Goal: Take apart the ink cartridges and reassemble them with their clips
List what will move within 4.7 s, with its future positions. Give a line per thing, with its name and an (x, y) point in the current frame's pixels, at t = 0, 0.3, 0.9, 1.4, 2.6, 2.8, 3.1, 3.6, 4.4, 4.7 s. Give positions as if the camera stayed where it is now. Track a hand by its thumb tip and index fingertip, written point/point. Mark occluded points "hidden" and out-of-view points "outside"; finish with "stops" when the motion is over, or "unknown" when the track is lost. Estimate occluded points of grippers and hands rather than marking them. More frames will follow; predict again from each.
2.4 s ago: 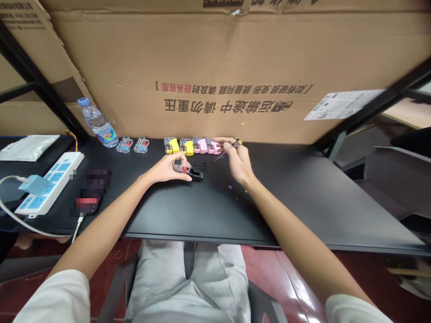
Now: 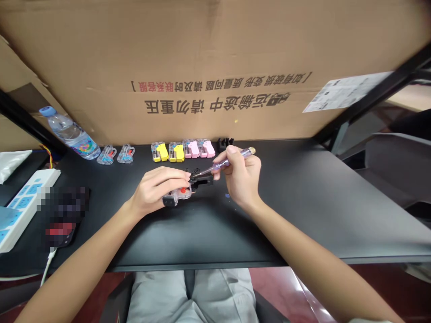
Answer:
clear cartridge with black cap: (178, 196) (180, 197) (178, 195) (178, 196) (186, 205) stops
black cartridge clip: (202, 181) (208, 192) (207, 205) (207, 206) (206, 196) stops
purple screwdriver: (224, 164) (235, 151) (211, 182) (211, 183) (216, 179) stops
left hand: (186, 190)/(190, 188) (195, 201)/(189, 195) (194, 208)/(188, 199) (194, 211)/(188, 199) (190, 200)/(192, 200) (190, 199)/(192, 200) (189, 199)/(192, 200) stops
right hand: (227, 144)/(214, 164) (219, 152)/(214, 162) (199, 195)/(200, 194) (199, 197)/(200, 194) (200, 192)/(204, 193) stops

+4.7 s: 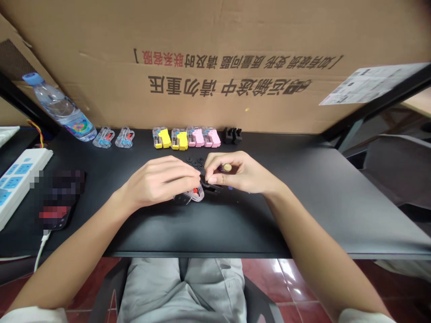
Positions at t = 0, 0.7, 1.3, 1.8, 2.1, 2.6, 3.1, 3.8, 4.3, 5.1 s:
clear cartridge with black cap: (191, 194) (172, 162) (169, 160) (172, 166) (171, 165) (170, 162) (163, 157) (166, 164) (168, 169) (168, 169)
black cartridge clip: (210, 186) (196, 160) (186, 160) (188, 164) (185, 163) (187, 162) (182, 150) (188, 155) (193, 154) (192, 153)
purple screwdriver: (224, 168) (242, 143) (211, 160) (208, 164) (204, 168) (204, 158) (196, 173) (210, 152) stops
left hand: (194, 186)/(197, 188) (189, 171)/(177, 162) (181, 167)/(171, 161) (182, 170)/(174, 165) (182, 169)/(172, 164) (182, 168)/(172, 162) (177, 160)/(167, 157) (178, 163)/(169, 162) (181, 165)/(173, 167) (182, 165)/(173, 166)
right hand: (206, 183)/(208, 181) (223, 133)/(214, 148) (196, 159)/(195, 163) (197, 164)/(193, 166) (195, 169)/(187, 166) (193, 157)/(193, 163) (187, 172)/(181, 173) (200, 155)/(197, 162) (204, 153)/(198, 147) (205, 155)/(198, 147)

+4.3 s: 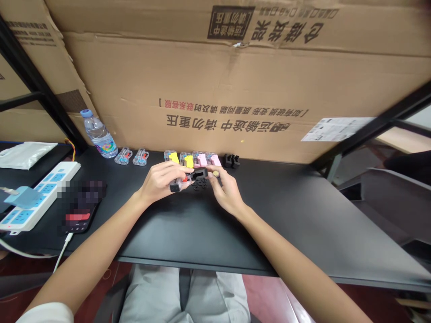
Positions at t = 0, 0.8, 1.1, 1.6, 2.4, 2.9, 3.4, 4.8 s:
clear cartridge with black cap: (181, 184) (180, 184) (180, 184) (185, 184) (209, 212) (190, 167) (191, 178) (192, 183)
black cartridge clip: (199, 174) (199, 173) (199, 172) (198, 172) (210, 188) (205, 173) (202, 180) (204, 182)
left hand: (191, 182)/(184, 183) (191, 182)/(185, 182) (191, 181)/(185, 181) (189, 179)/(189, 181) (201, 196)/(205, 187) (189, 173)/(190, 153) (192, 182)/(197, 166) (187, 183)/(194, 180)
right hand: (208, 174)/(203, 169) (209, 175)/(203, 169) (208, 175)/(203, 169) (210, 173)/(204, 166) (208, 192)/(197, 183) (205, 173)/(218, 184) (201, 172)/(210, 186) (202, 180)/(200, 185)

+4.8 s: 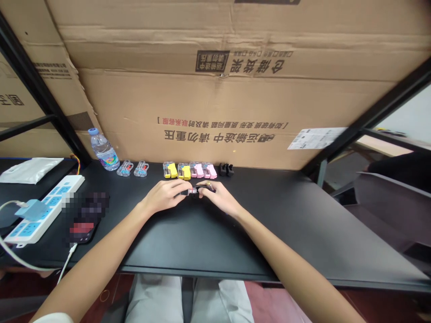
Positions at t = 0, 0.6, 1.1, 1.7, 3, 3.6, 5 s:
clear cartridge with black cap: (189, 191) (188, 189) (192, 191) (179, 185) (180, 185) (179, 185) (155, 191)
black cartridge clip: (201, 190) (202, 189) (203, 191) (215, 182) (223, 184) (231, 182) (235, 169)
purple screwdriver: (209, 188) (210, 185) (211, 186) (222, 177) (234, 173) (244, 179) (213, 180)
left hand: (185, 192)/(191, 188) (186, 191)/(190, 187) (188, 194)/(192, 189) (181, 185)/(185, 181) (183, 187)/(187, 178) (181, 188)/(185, 176) (161, 180)/(155, 183)
right hand: (199, 188)/(197, 193) (196, 183)/(199, 193) (199, 186)/(202, 198) (216, 181)/(214, 180) (228, 174)/(226, 179) (241, 186)/(238, 181) (211, 182)/(209, 182)

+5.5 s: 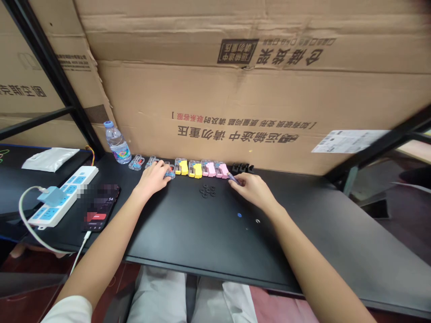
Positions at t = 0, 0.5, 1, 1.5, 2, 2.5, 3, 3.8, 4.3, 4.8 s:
clear cartridge with black cap: (169, 173) (167, 169) (166, 164) stops
purple screwdriver: (233, 179) (251, 170) (265, 181) (247, 166) (218, 191) (215, 197) (212, 192) (219, 185) (224, 187) (218, 185)
clear cartridge with yellow cap: (178, 165) (178, 165) (180, 174) (181, 179) (199, 187) (189, 185) (190, 192) stops
yellow cartridge clip: (184, 168) (184, 168) (186, 175) (187, 178) (207, 189) (204, 197) (204, 202) stops
left hand: (168, 177)/(169, 173) (173, 174)/(174, 162) (183, 181)/(183, 180) (185, 184)/(186, 173) (203, 190)/(201, 186) (201, 198)/(193, 189) (199, 208)/(195, 195) (201, 206)/(198, 195) stops
right hand: (230, 181)/(232, 184) (245, 169)/(247, 170) (265, 184)/(260, 178) (241, 168)/(240, 166) (203, 194)/(208, 192) (202, 200)/(206, 201) (208, 192)/(203, 191) (216, 182)/(215, 184) (219, 189)/(218, 187) (214, 184)/(215, 190)

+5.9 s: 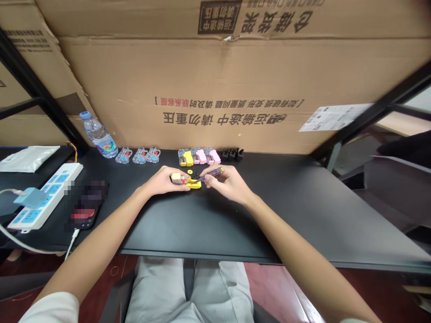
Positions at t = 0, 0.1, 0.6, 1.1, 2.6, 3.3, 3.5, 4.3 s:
purple screwdriver: (211, 174) (209, 174) (211, 172) (209, 169) (210, 177) (208, 177) (213, 174) (263, 152)
clear cartridge with yellow cap: (179, 179) (179, 179) (172, 166) (161, 158) (189, 168) (189, 165) (180, 158) (167, 167)
yellow cartridge clip: (195, 184) (195, 184) (189, 167) (175, 154) (198, 183) (195, 182) (199, 180) (250, 168)
left hand: (190, 191)/(190, 180) (190, 190)/(190, 180) (186, 176)/(182, 165) (169, 148)/(166, 151) (194, 176)/(196, 170) (188, 172)/(190, 163) (181, 163)/(179, 154) (172, 165)/(171, 167)
right hand: (202, 176)/(201, 177) (201, 175)/(201, 180) (204, 169)/(205, 177) (204, 165)/(203, 171) (198, 176)/(203, 184) (196, 176)/(200, 184) (201, 175)/(210, 182) (255, 152)/(257, 156)

